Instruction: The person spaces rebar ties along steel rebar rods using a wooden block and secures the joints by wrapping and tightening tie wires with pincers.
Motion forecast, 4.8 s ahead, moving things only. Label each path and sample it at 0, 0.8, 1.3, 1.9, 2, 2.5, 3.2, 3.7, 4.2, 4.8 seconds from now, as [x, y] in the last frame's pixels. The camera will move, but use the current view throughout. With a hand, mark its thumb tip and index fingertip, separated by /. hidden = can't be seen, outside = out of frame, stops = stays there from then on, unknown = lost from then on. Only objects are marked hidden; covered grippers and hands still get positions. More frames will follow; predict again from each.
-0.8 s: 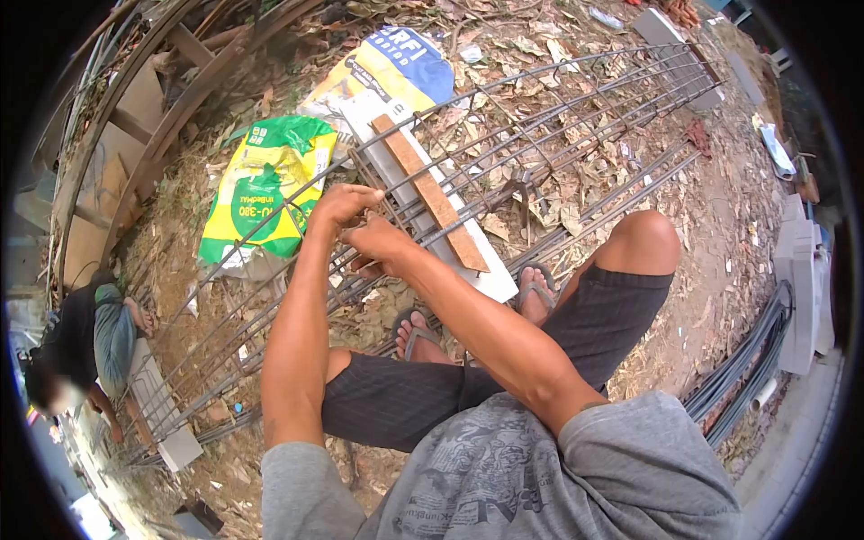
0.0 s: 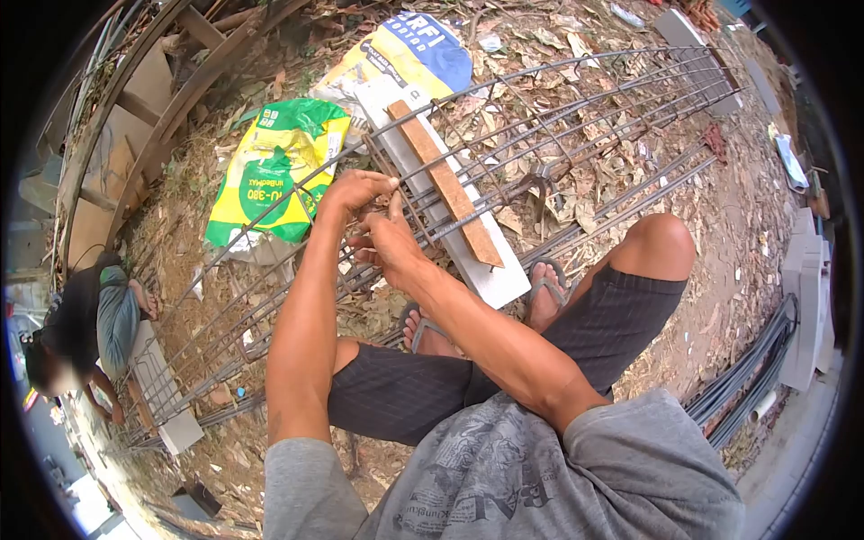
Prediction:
metal pincers: [517, 189] [517, 189] [517, 189] [517, 189] [517, 189] [517, 189] [535, 179] [417, 144] [385, 175] [387, 179]
thin tie wire: [382, 207] [383, 202] [376, 183] [396, 183] stops
left hand: [396, 185]/[390, 187] [399, 181]/[385, 170] [386, 201]/[382, 192] [393, 189]/[390, 188] [393, 189]/[391, 189] [393, 188]/[389, 191] [393, 191]/[390, 188] [390, 190]/[387, 194] stops
right hand: [361, 223]/[392, 191] [369, 213]/[367, 202] [365, 175]/[378, 167] [416, 181]/[422, 179] [411, 176]/[419, 177] [413, 186]/[422, 179] [559, 160]/[563, 152] [463, 146]/[444, 125] [439, 127]/[401, 139] [437, 166]/[449, 149]

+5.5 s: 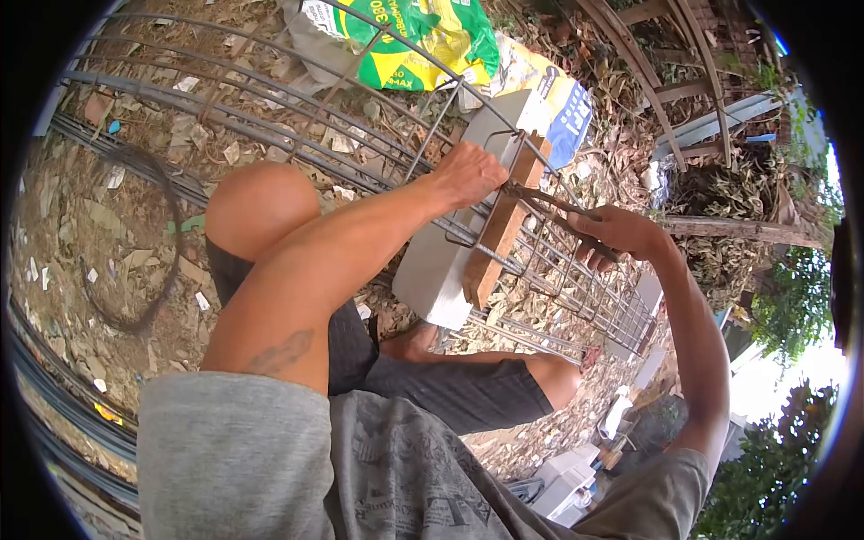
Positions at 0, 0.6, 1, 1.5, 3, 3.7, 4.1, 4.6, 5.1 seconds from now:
metal pincers: [553, 212] [541, 222] [548, 206] [546, 218] [541, 224] [611, 260] [574, 281] [546, 285] [548, 284]
thin tie wire: [506, 185] [505, 186] [506, 183] [505, 185] [505, 185] [532, 207] hidden hidden hidden
thin tie wire: hidden hidden hidden hidden hidden hidden hidden [172, 208] [184, 178]
left hand: [492, 175]/[483, 180] [493, 173]/[485, 179] [493, 172]/[485, 178] [493, 173]/[488, 179] [494, 174]/[491, 175] [577, 113]/[573, 79] [157, 232]/[155, 231] [193, 215]/[182, 208] [205, 168]/[200, 175]
right hand: [572, 218]/[579, 244] [553, 257]/[567, 242] [574, 231]/[591, 221] [567, 266]/[567, 245] [554, 265]/[560, 238] [599, 300]/[604, 258] [555, 296]/[571, 282] [523, 298]/[561, 289] [530, 308]/[562, 301]

